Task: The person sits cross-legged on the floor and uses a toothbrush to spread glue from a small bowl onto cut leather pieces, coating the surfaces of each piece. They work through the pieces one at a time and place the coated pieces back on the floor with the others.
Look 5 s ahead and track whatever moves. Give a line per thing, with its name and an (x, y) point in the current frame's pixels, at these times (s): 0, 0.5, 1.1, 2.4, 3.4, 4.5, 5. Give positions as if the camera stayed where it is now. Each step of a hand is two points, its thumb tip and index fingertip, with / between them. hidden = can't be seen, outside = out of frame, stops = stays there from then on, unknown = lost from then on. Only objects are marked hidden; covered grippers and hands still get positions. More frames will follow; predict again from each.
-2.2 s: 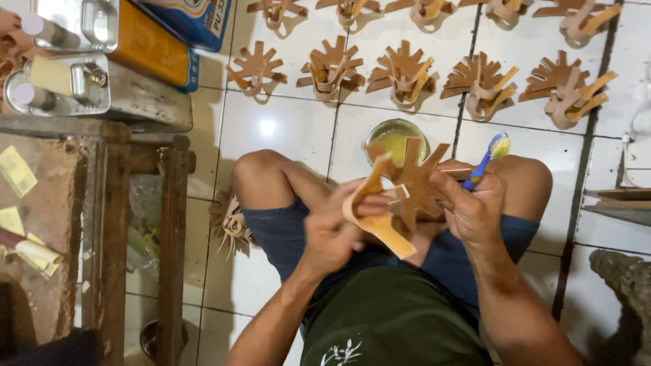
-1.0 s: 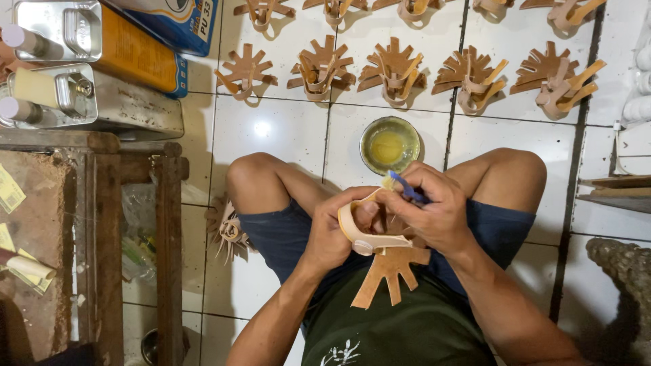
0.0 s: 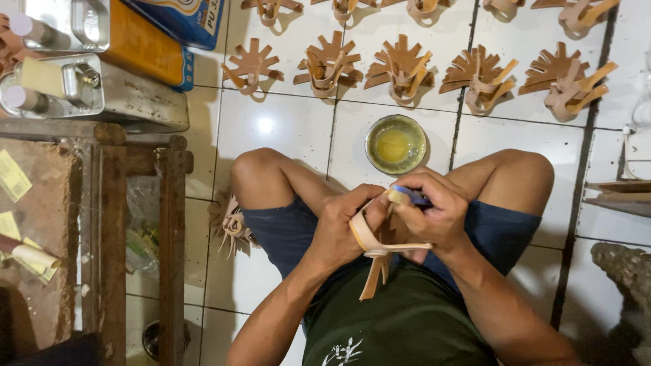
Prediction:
blue toothbrush: (414, 197) (412, 190) (414, 196) (581, 135) (434, 169) (451, 182) (450, 187)
tan leather sandal upper: (377, 246) (379, 237) (366, 233) (344, 208) (375, 226) (379, 220) (381, 221)
left hand: (384, 199)/(390, 196) (388, 197)/(390, 195) (358, 184)/(365, 179) (329, 170)/(330, 161) (380, 187)/(389, 168) (362, 216)/(389, 194) (364, 218)/(388, 196)
right hand: (398, 192)/(401, 185) (388, 201)/(394, 189) (422, 203)/(412, 183) (589, 154)/(584, 138) (450, 182)/(444, 164) (458, 187)/(451, 172) (456, 192)/(449, 176)

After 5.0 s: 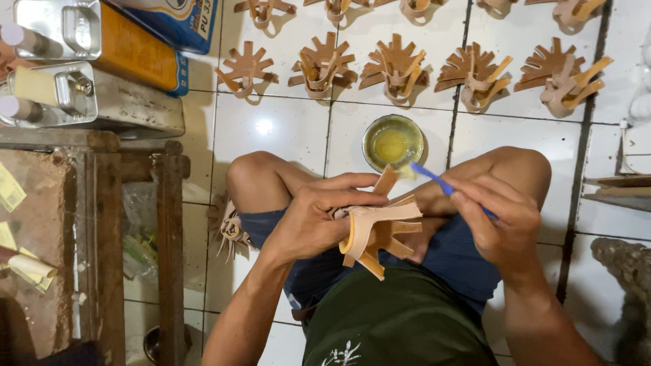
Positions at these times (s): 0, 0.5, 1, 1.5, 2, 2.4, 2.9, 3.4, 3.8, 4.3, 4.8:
blue toothbrush: (446, 187) (460, 179) (434, 194) (474, 145) (449, 184) (457, 159) (447, 172) (401, 149) (513, 142) (428, 178) (439, 185)
tan leather sandal upper: (376, 224) (364, 223) (366, 225) (364, 225) (364, 219) (359, 216) (375, 202) (335, 212) (322, 195) (355, 212) (359, 213)
left hand: (359, 220)/(383, 198) (368, 219)/(380, 197) (371, 223)/(384, 199) (364, 220)/(377, 203) (355, 211)/(380, 202) (351, 208)/(375, 200) (333, 195)/(356, 185) (343, 212)/(347, 211) (326, 189)/(330, 179) (370, 209)/(376, 173) (375, 210)/(384, 176)
right hand: (452, 192)/(444, 176) (471, 186)/(465, 168) (453, 195)/(446, 182) (485, 158)/(481, 145) (460, 191)/(451, 176) (460, 171)/(456, 156) (420, 183)/(419, 179) (400, 152)/(397, 146) (510, 140)/(514, 134) (436, 182)/(427, 166) (451, 191)/(442, 175)

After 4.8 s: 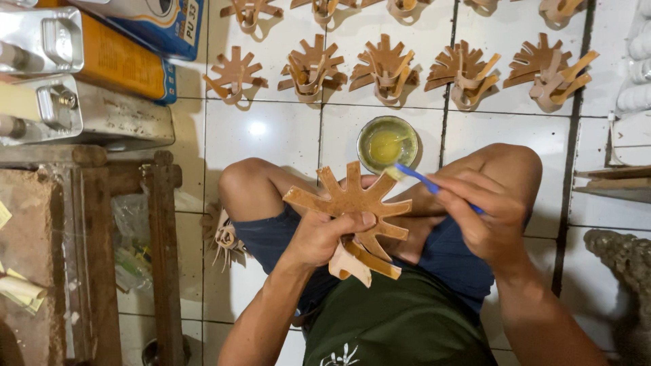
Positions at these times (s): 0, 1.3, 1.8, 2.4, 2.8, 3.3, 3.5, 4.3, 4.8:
blue toothbrush: (432, 187) (537, 158) (434, 183) (517, 169) (432, 189) (473, 183) (426, 190) (415, 152) (449, 154)
tan leather sandal upper: (354, 219) (332, 205) (348, 207) (340, 201) (345, 200) (332, 187) (334, 188) (323, 183) (299, 184)
left hand: (370, 215)/(377, 180) (342, 192)/(341, 151) (357, 194)/(353, 152) (344, 184)/(346, 150) (346, 184)/(347, 152) (341, 177)/(364, 172) (343, 174)/(367, 177) (328, 174)/(351, 189) (305, 174)/(329, 178)
right hand: (444, 192)/(435, 177) (544, 171)/(529, 156) (442, 187)/(438, 169) (515, 180)/(500, 171) (441, 196)/(436, 178) (487, 193)/(473, 181) (435, 200)/(432, 185) (419, 163)/(417, 149) (459, 157)/(459, 152)

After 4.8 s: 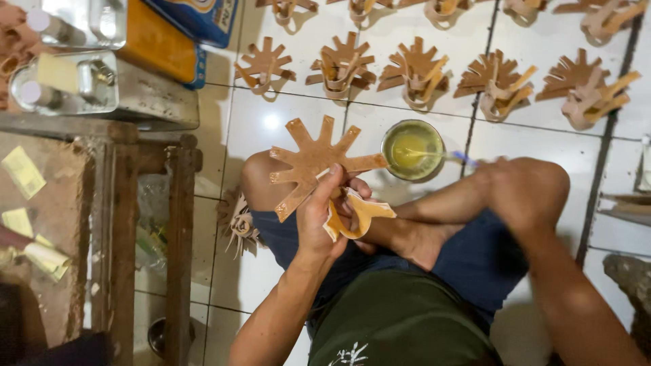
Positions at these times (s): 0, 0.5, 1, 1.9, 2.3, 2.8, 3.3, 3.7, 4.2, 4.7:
blue toothbrush: (474, 164) (452, 181) (455, 182) (448, 188) (487, 158) (377, 199) (258, 43) (225, 57) (395, 119) (398, 172)
tan leather sandal upper: (325, 179) (351, 177) (353, 180) (333, 179) (328, 176) (354, 157) (271, 37) (253, 59) (261, 62) (261, 62)
left hand: (332, 170)/(355, 176) (368, 167)/(393, 171) (370, 171)/(393, 183) (383, 185)/(372, 181) (368, 180)/(361, 173) (334, 156)/(361, 152) (326, 157)/(337, 132) (325, 153)/(335, 128) (243, 225)/(239, 203) (218, 212)/(216, 200)
right hand: (485, 167)/(485, 162) (463, 188)/(461, 170) (472, 188)/(467, 171) (462, 198)/(459, 179) (489, 172)/(480, 162) (372, 201)/(366, 184) (242, 53)/(246, 50) (209, 64)/(213, 59) (375, 121)/(376, 117) (378, 175)/(375, 166)

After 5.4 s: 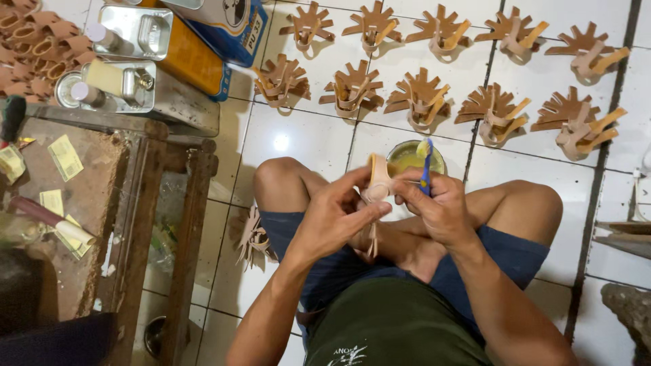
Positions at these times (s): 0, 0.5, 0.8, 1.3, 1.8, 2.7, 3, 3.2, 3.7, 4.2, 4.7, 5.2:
blue toothbrush: (425, 176) (447, 189) (453, 190) (480, 189) (464, 198) (450, 203) (451, 200) (444, 207) (433, 205) (434, 212) (437, 174) (435, 173)
tan leather sandal upper: (374, 201) (383, 217) (401, 206) (411, 223) (403, 231) (389, 256) (386, 256) (381, 258) (397, 252) (380, 245) (372, 241) (361, 237)
left hand: (383, 204)/(380, 176) (397, 213)/(398, 205) (407, 223)/(411, 205) (388, 221)/(391, 198) (396, 222)/(398, 205) (399, 218)/(404, 209) (400, 216)/(404, 213) (399, 221)/(402, 221) (397, 208)/(405, 208) (382, 192)/(388, 190) (375, 198)/(379, 194) (354, 200)/(350, 188)
right hand: (401, 187)/(395, 183) (416, 198)/(414, 193) (455, 179)/(427, 181) (437, 204)/(442, 190) (426, 213)/(430, 196) (422, 210)/(417, 205) (425, 211)/(418, 208) (424, 219)/(417, 217) (410, 208)/(419, 202) (439, 220)/(429, 197) (439, 182)/(435, 165) (431, 175)/(431, 173)

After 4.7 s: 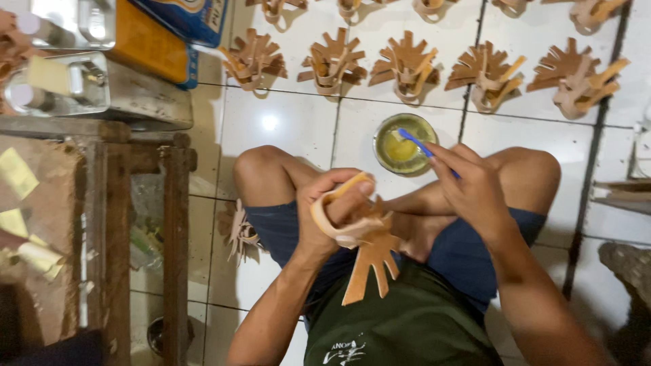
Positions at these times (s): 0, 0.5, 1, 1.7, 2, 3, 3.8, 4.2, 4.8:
blue toothbrush: (428, 153) (427, 147) (559, 140) (439, 181) (444, 163) (443, 189) (450, 195) (458, 164) (465, 198)
tan leather sandal upper: (362, 232) (352, 227) (365, 210) (373, 224) (378, 227) (385, 226) (380, 221) (381, 222) (372, 216)
left hand: (361, 186)/(366, 181) (339, 190)/(334, 177) (355, 176)/(362, 167) (381, 179)/(388, 167) (385, 186)/(391, 172) (366, 221)/(391, 199) (378, 215)/(393, 197) (378, 223)/(392, 203) (363, 208)/(388, 207)
right hand: (431, 160)/(425, 142) (422, 150)/(422, 148) (558, 162)/(555, 147) (449, 188)/(445, 170) (458, 176)/(455, 156) (455, 195)/(447, 177) (462, 198)/(455, 181) (474, 178)/(466, 159) (472, 197)/(463, 179)

